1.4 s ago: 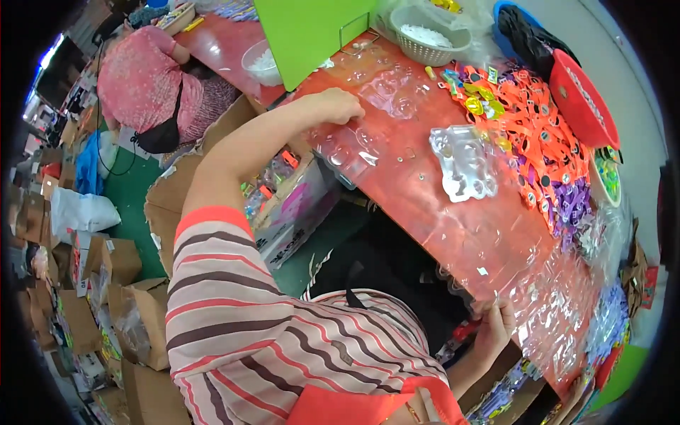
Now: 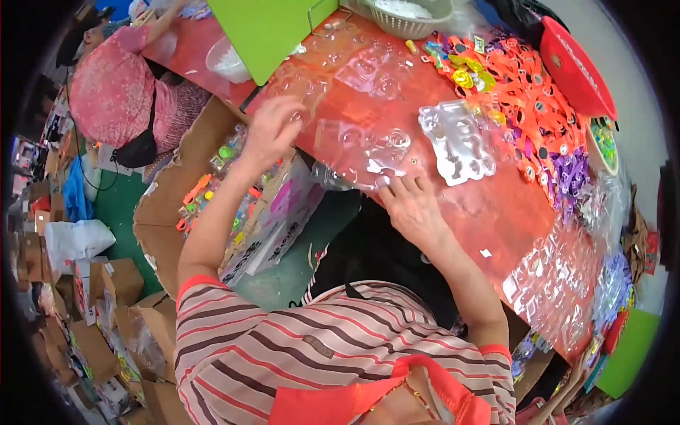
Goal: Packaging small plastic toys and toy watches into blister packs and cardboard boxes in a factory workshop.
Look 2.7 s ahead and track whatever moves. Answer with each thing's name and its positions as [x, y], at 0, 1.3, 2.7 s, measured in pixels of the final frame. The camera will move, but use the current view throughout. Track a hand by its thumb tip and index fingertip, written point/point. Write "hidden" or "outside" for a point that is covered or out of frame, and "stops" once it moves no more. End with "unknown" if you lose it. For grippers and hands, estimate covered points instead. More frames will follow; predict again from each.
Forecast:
clear plastic blister tray: [361, 152] [348, 141] [360, 131]
left hand: [298, 126]/[301, 111] [365, 198]/[375, 168] [466, 195]/[466, 153]
right hand: [392, 199]/[390, 194] [400, 163]/[392, 146] [466, 185]/[467, 174]

